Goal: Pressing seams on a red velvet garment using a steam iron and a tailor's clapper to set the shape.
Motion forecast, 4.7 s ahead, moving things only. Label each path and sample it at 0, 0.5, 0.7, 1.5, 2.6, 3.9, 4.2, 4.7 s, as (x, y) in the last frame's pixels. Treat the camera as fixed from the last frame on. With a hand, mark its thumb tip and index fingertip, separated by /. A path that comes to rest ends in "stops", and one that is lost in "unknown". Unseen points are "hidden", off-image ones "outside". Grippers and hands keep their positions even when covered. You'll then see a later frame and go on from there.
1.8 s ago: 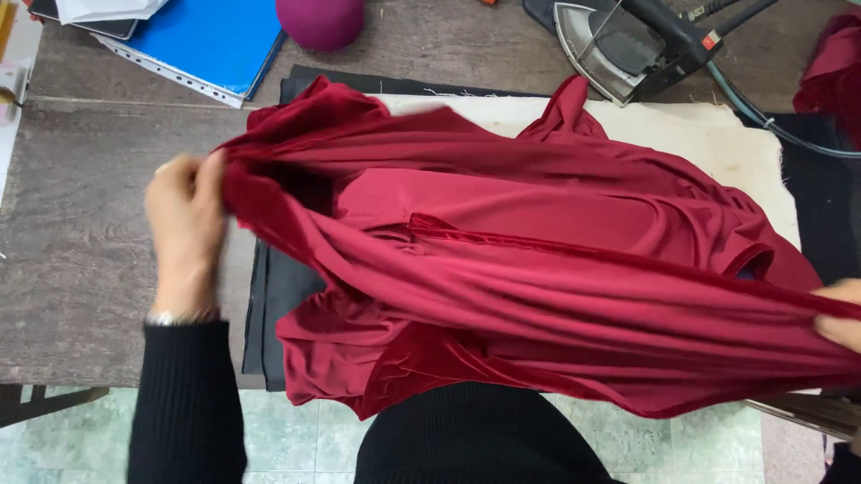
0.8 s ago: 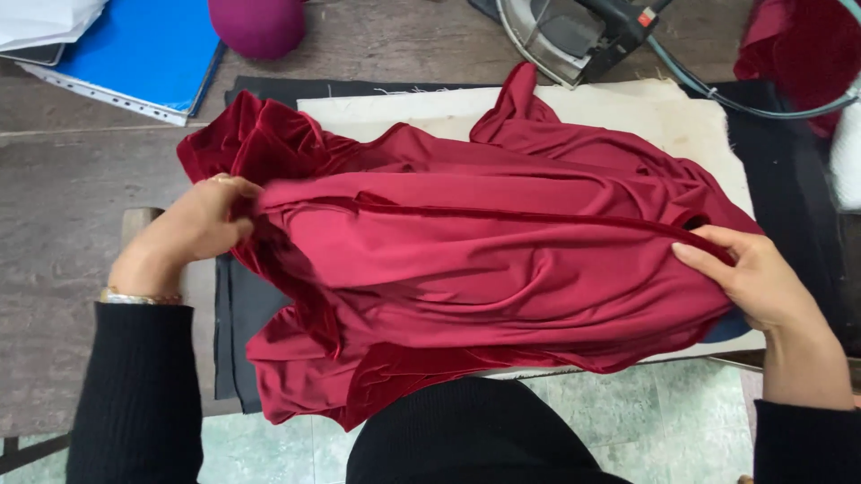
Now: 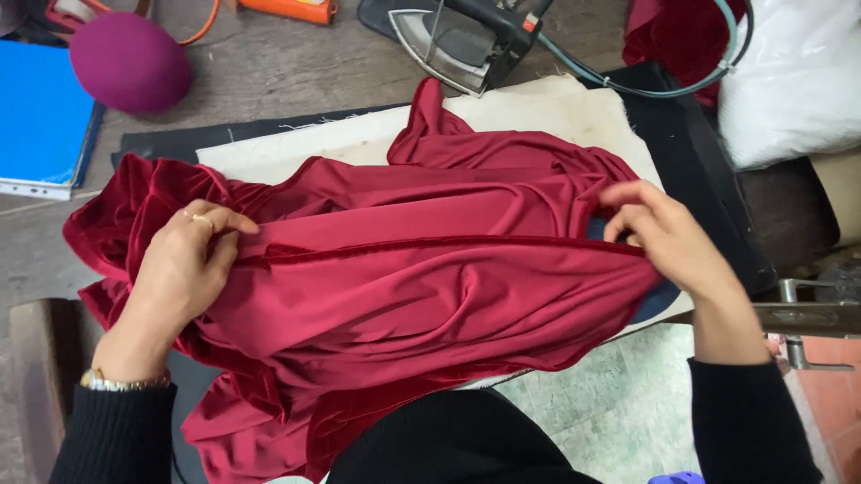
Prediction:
red velvet garment: (370, 276) (374, 277) (371, 278) (367, 275) (363, 277) (389, 279) (399, 275) (401, 282)
left hand: (231, 237)/(254, 230) (260, 247)/(255, 226) (255, 226)/(253, 220) (274, 222)/(265, 231) (272, 222)/(271, 224) (207, 246)/(190, 244) (350, 355)/(345, 346) (359, 342)/(367, 342)
right hand: (625, 216)/(602, 203) (656, 244)/(636, 234) (624, 187)/(621, 186) (605, 188)/(625, 194) (653, 227)/(654, 218) (607, 302)/(610, 277) (630, 283)/(631, 276) (650, 201)/(652, 201)

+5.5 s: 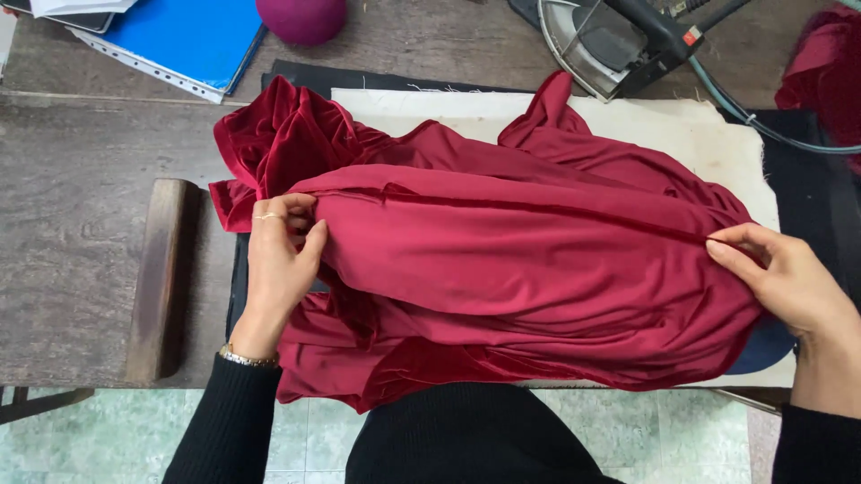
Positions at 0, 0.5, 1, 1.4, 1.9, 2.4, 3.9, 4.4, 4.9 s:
red velvet garment: (498, 249) (490, 243) (498, 237) (497, 235) (496, 240) stops
left hand: (323, 224)/(313, 202) (305, 189)/(301, 174) (329, 175)/(346, 164) (310, 156)/(326, 150) (305, 158)/(317, 154) (294, 175)/(324, 165) (405, 193)/(398, 190) (434, 245)/(431, 222) (453, 275)/(462, 255)
right hand: (712, 249)/(710, 244) (653, 237)/(656, 231) (645, 238)/(657, 233) (642, 236)/(656, 232) (643, 237)/(655, 231) (645, 238)/(653, 228) (676, 239)/(670, 228) (716, 270)/(713, 264) (723, 232)/(728, 236)

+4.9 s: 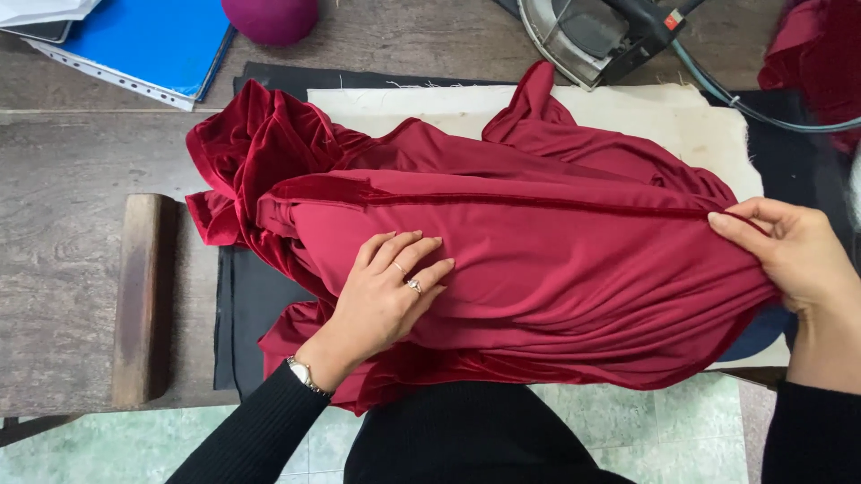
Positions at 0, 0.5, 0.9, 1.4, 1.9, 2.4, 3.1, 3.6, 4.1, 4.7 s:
red velvet garment: (478, 242) (473, 235) (474, 237) (475, 236) (471, 243) (470, 244) (474, 242) (466, 248) (453, 227) (478, 251)
steam iron: (596, 32) (596, 32) (596, 32) (596, 32) (596, 32) (596, 32) (596, 32) (596, 32) (596, 25) (641, 6)
left hand: (442, 282)/(449, 261) (472, 320)/(502, 278) (517, 308)/(512, 316) (484, 283)/(481, 274) (368, 246)/(348, 192) (403, 253)/(384, 192) (455, 258)/(445, 191) (457, 260)/(447, 183) (456, 237)/(438, 194) (362, 236)/(354, 192)
right hand: (712, 221)/(716, 224) (687, 221)/(696, 228) (679, 219)/(695, 230) (679, 192)/(681, 177) (482, 252)/(479, 193) (480, 250)/(478, 194) (501, 251)/(505, 192) (630, 138)/(632, 97) outside outside

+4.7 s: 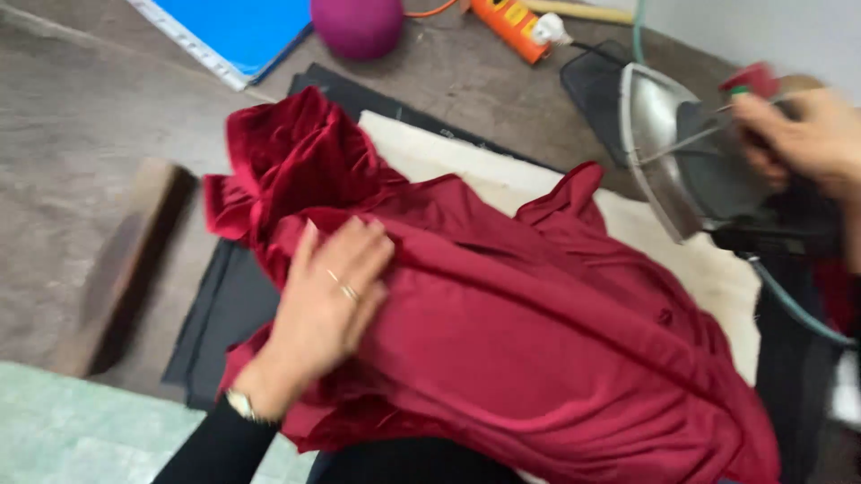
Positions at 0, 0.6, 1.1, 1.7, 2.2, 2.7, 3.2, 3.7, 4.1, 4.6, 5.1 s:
red velvet garment: (478, 316) (462, 326) (479, 329) (479, 329) (479, 329) (479, 329) (479, 329) (479, 329) (479, 329) (482, 321) (479, 315)
steam iron: (713, 155) (521, 294) (432, 269) (573, 326) (517, 300) (635, 227) (709, 164) (655, 150) (656, 174) stops
wooden tailor's clapper: (124, 269) (124, 269) (124, 269) (137, 231) (191, 152) (313, 235) (492, 273) (310, 126) (154, 212) (149, 257) (149, 257)
left hand: (384, 289)/(392, 245) (303, 248)/(328, 214) (217, 205)/(203, 174) (160, 260)/(101, 236) (207, 208)/(149, 151) (303, 286)/(294, 205) (494, 312)/(527, 254) (306, 193)/(279, 135) (171, 240)/(124, 215) (355, 251)/(368, 233) (388, 285)/(399, 272)
right hand: (728, 94)/(746, 147) (506, 261)/(544, 274) (369, 255)/(448, 248) (550, 304)/(595, 310) (479, 290)/(542, 281) (598, 169)/(675, 203) (696, 102)/(730, 149) (665, 112)/(683, 123) (663, 292)/(658, 277) (590, 348)/(593, 323) (563, 461)/(563, 454)

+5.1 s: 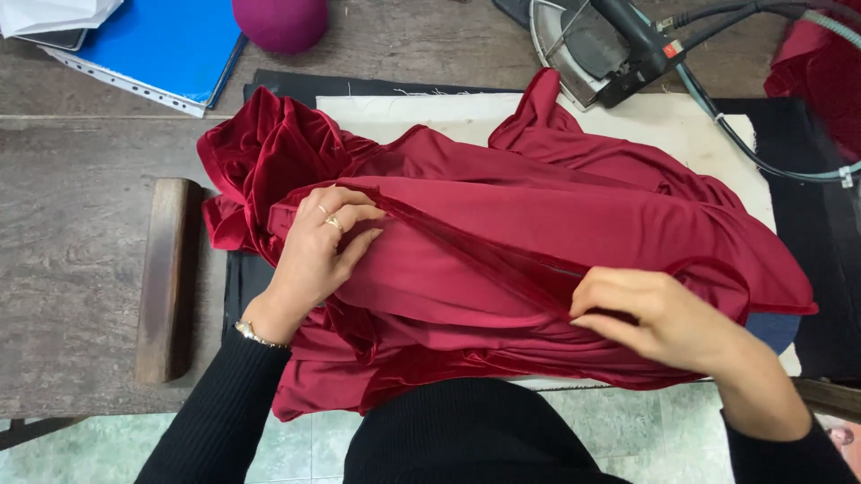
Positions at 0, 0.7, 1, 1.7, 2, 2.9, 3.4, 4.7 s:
red velvet garment: (484, 249) (478, 232) (479, 235) (460, 229) (464, 221) (459, 279) (470, 259) (474, 260)
left hand: (377, 229)/(382, 214) (373, 228)/(382, 223) (372, 228)/(382, 224) (386, 242)/(397, 245) (404, 216)/(421, 209) (487, 92)/(482, 90) (379, 99)/(368, 78) (451, 261)/(452, 211)
right hand: (578, 327)/(577, 322) (552, 349)/(552, 347) (553, 349)/(552, 348) (551, 400)/(532, 380) (559, 379)/(536, 356) (632, 317)/(637, 321) (641, 256)/(644, 267) (683, 247)/(697, 257)

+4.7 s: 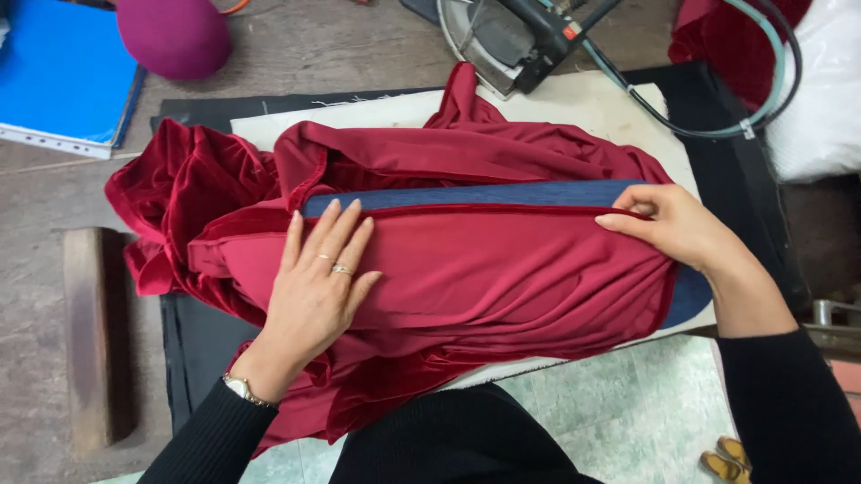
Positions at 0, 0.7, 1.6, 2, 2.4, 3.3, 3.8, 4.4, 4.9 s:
red velvet garment: (410, 262) (413, 256) (380, 179) (410, 247) (388, 260) (405, 285) stops
steam iron: (509, 40) (509, 40) (509, 24) (510, 14) (537, 33) (328, 233) (429, 211) (572, 24) (495, 2)
wooden tailor's clapper: (97, 336) (97, 336) (97, 336) (97, 336) (97, 336) (97, 336) (112, 319) (378, 238) (410, 262)
left hand: (378, 269)/(369, 219) (454, 291)/(438, 223) (421, 248)/(397, 193) (424, 272)/(393, 196) (237, 262)/(222, 235) (145, 290)/(140, 246) (130, 342)/(70, 351) (360, 258)/(344, 191) (392, 248)/(388, 190)
right hand: (602, 218)/(615, 226) (526, 214)/(517, 166) outside outside/(519, 11) outside/(632, 8) (295, 261)/(365, 211) (410, 222)/(461, 200) outside/(602, 5) outside

